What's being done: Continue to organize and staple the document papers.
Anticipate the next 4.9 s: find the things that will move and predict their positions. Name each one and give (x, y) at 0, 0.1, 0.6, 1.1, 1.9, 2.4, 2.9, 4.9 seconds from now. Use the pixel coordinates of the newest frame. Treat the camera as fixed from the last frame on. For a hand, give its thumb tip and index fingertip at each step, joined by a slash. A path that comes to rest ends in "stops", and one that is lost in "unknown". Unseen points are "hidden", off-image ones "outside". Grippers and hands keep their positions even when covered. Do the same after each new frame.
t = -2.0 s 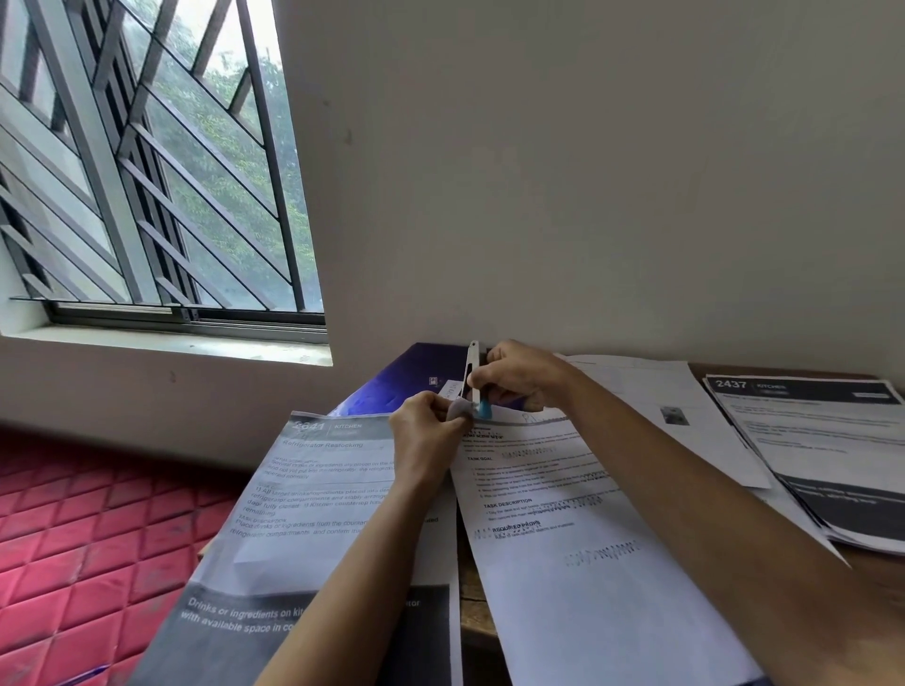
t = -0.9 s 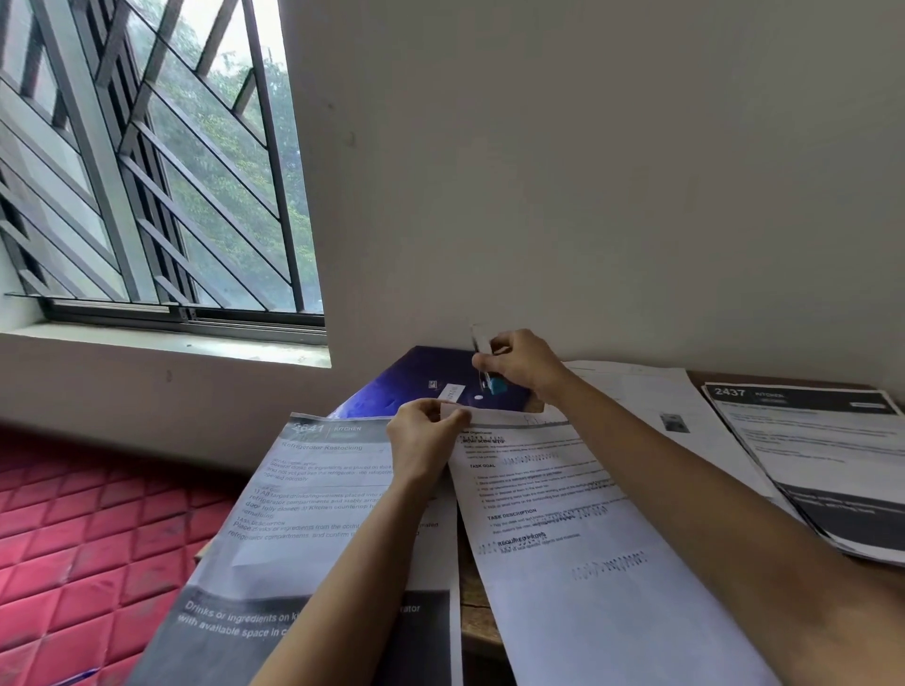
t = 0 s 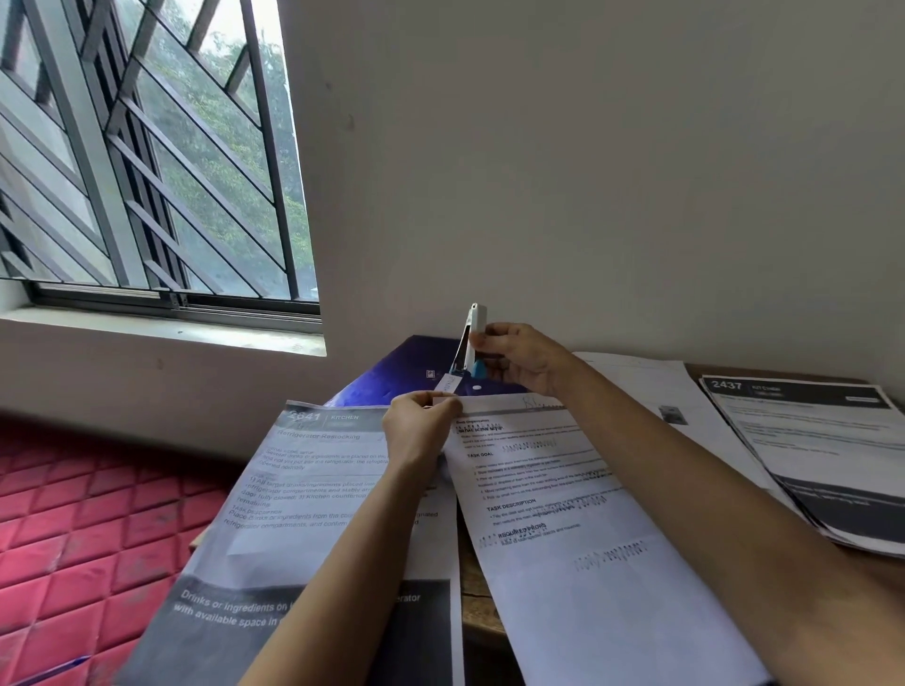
white and blue stapler: (472, 341) (476, 339) (496, 348) (459, 374) (476, 392) stops
white text document with scribbles: (568, 523) (571, 524) (574, 526) (569, 527) (588, 512) (606, 472) (569, 334) (328, 534)
paper stack with dark printed bands: (297, 521) (297, 521) (297, 521) (297, 521) (297, 521) (297, 521) (297, 521) (330, 648)
left hand: (454, 401)/(461, 398) (453, 402)/(462, 402) (451, 406)/(465, 414) (456, 408)/(464, 411) (456, 401)/(465, 395) (462, 345)/(467, 336) (476, 307)/(488, 304) (210, 514)/(220, 511)
right hand: (466, 338)/(465, 340) (469, 336)/(467, 338) (484, 346)/(488, 346) (462, 387)/(463, 370) (561, 333)/(578, 343) (644, 398)/(627, 394) (648, 282)/(633, 270) (421, 491)/(429, 488)

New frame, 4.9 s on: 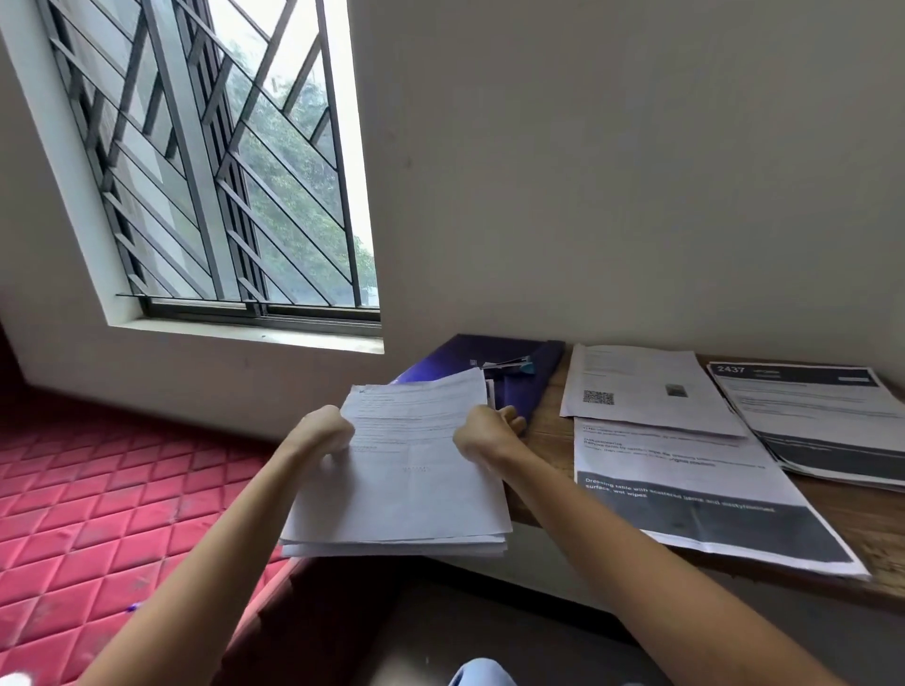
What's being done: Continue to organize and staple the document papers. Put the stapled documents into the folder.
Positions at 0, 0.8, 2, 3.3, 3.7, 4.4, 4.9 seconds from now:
white text document with scribbles: (406, 455) (415, 456) (457, 420) (416, 415) stops
paper stack with dark printed bands: (403, 549) (425, 562) (454, 517) hidden hidden hidden hidden
document with QR code and photo: (639, 385) (639, 385) (639, 385) (642, 380) (641, 381) (623, 349) (609, 315)
left hand: (326, 441)/(328, 444) (343, 426)/(351, 425) (405, 386)/(397, 394) (586, 387)/(572, 383) (587, 382)/(560, 375) (591, 326)/(594, 302) (583, 282)/(593, 248)
right hand: (470, 432)/(476, 432) (466, 420)/(469, 411) (499, 403)/(525, 406) (684, 412)/(715, 401) (683, 412)/(718, 399) (692, 369)/(712, 381) (658, 332)/(627, 361)

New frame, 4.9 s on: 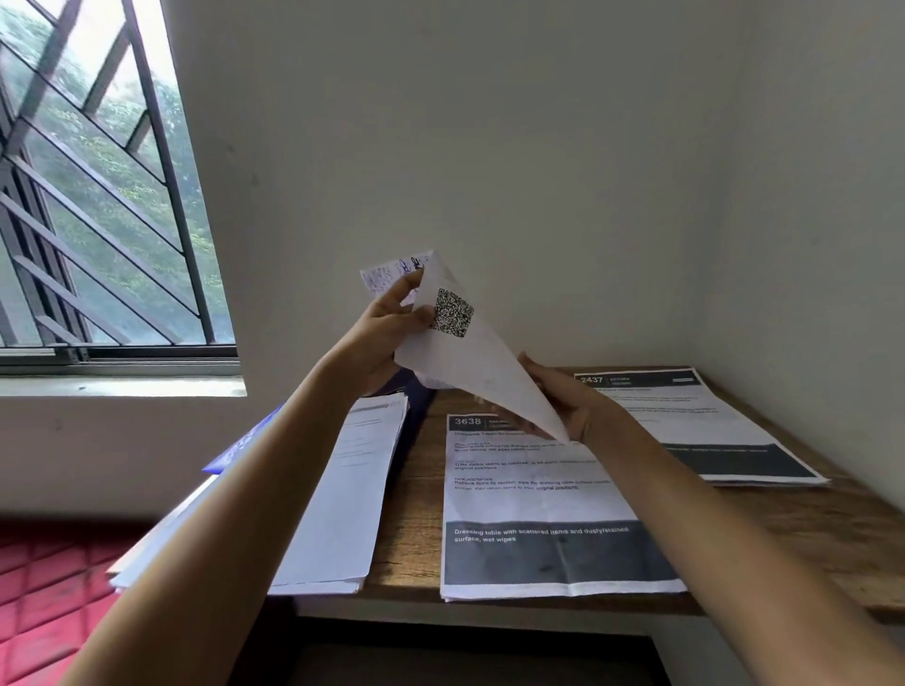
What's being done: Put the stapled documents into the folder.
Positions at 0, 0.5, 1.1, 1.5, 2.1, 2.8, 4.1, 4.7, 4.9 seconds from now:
document with QR code and photo: (467, 347) (474, 366) (482, 373) (478, 347) (503, 398) (513, 490) (508, 496) stops
left hand: (437, 314)/(444, 278) (402, 347)/(420, 342) (416, 319)/(419, 287) (411, 297)/(404, 295) (407, 323)/(420, 326) (409, 401)/(421, 384) (400, 390)/(413, 389) stops
right hand: (518, 357)/(492, 390) (526, 342)/(520, 325) (539, 334)/(532, 318) (546, 330)/(539, 312) (553, 353)/(544, 348) (538, 389)/(531, 399) (525, 367)/(518, 364) (518, 374)/(513, 371) (521, 370)/(510, 371)

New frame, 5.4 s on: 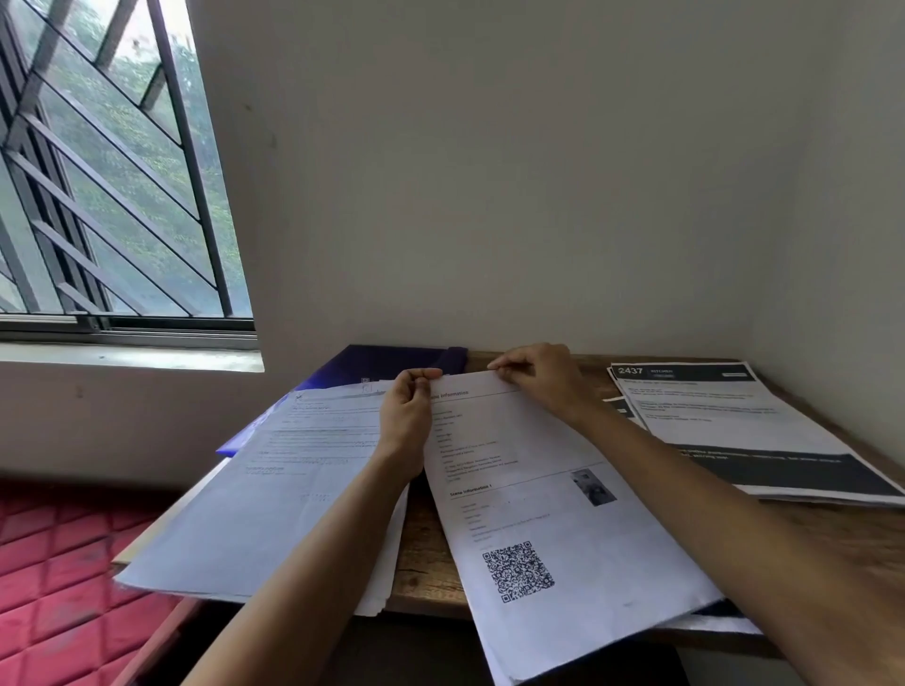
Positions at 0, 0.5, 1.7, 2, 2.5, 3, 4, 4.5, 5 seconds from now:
left hand: (421, 374)/(440, 373) (422, 372)/(439, 372) (441, 363)/(462, 359) (442, 361)/(465, 353) (439, 360)/(462, 352) (439, 371)/(451, 365) (411, 384)/(428, 382) stops
right hand: (499, 370)/(490, 363) (524, 366)/(517, 363) (501, 370)/(498, 367) (501, 368)/(499, 366) (501, 370)/(497, 364) (501, 375)/(495, 372) outside/(457, 629) (499, 670)/(493, 629) (511, 675)/(494, 650)

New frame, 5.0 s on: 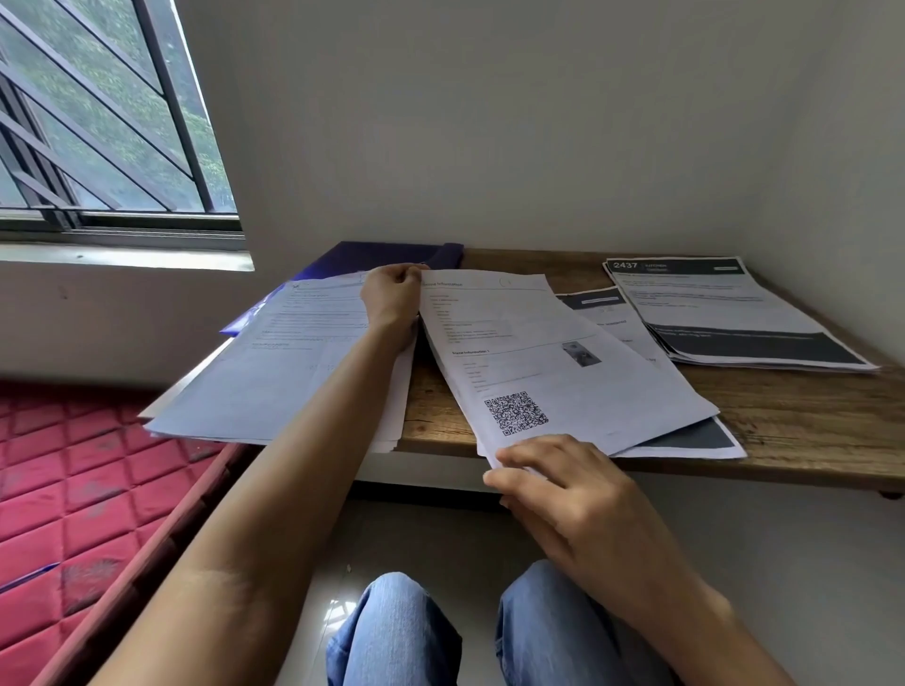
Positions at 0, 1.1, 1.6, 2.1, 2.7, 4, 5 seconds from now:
document with QR code and photo: (534, 361) (540, 350) (538, 352) (537, 353) (532, 354) (511, 368) (509, 373)
left hand: (411, 270)/(427, 267) (396, 282)/(416, 282) (392, 286)/(414, 285) (392, 287)/(415, 285) (401, 288)/(417, 284) (403, 288)/(416, 283) (387, 284)/(404, 279)
right hand: (510, 486)/(495, 471) (560, 440)/(536, 423) (543, 455)/(527, 441) (532, 469)/(527, 464) (530, 474)/(512, 462) (608, 443)/(598, 427) (626, 385)/(638, 362)

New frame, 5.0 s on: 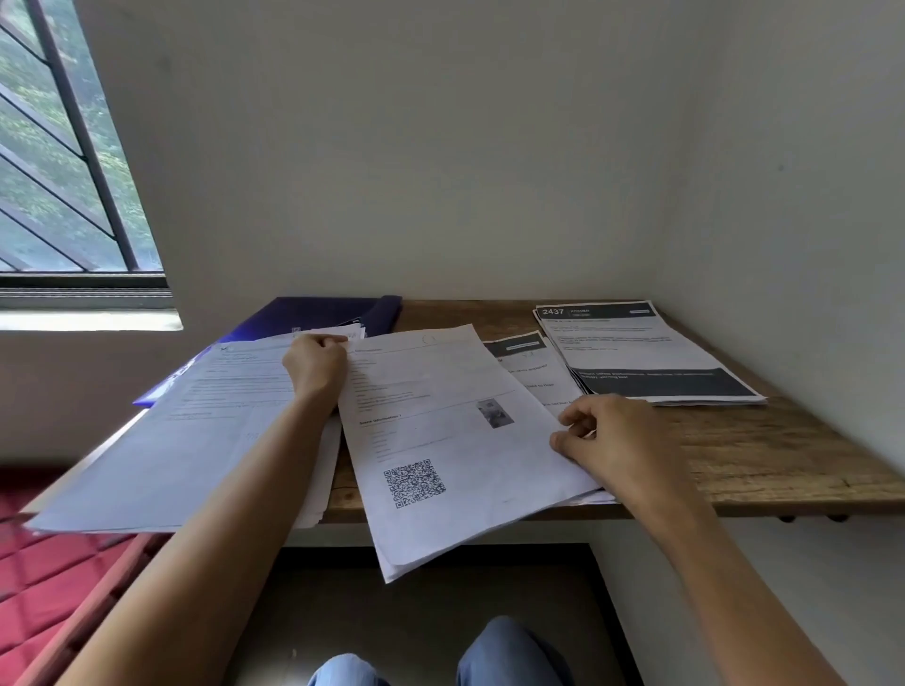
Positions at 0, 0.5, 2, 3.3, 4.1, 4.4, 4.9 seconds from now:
white and blue stapler: hidden hidden hidden (368, 282) (361, 293) (367, 296) (361, 303)
left hand: (319, 343)/(337, 337) (335, 324)/(347, 321) (342, 325)/(346, 325) (348, 331)/(348, 332) (350, 321)/(350, 324) stops
right hand: (549, 433)/(560, 410) (391, 312)/(384, 297) (362, 337)/(360, 326) (369, 286)/(364, 285) (360, 303)/(347, 304) (364, 301)/(352, 305) (357, 309)/(349, 314)

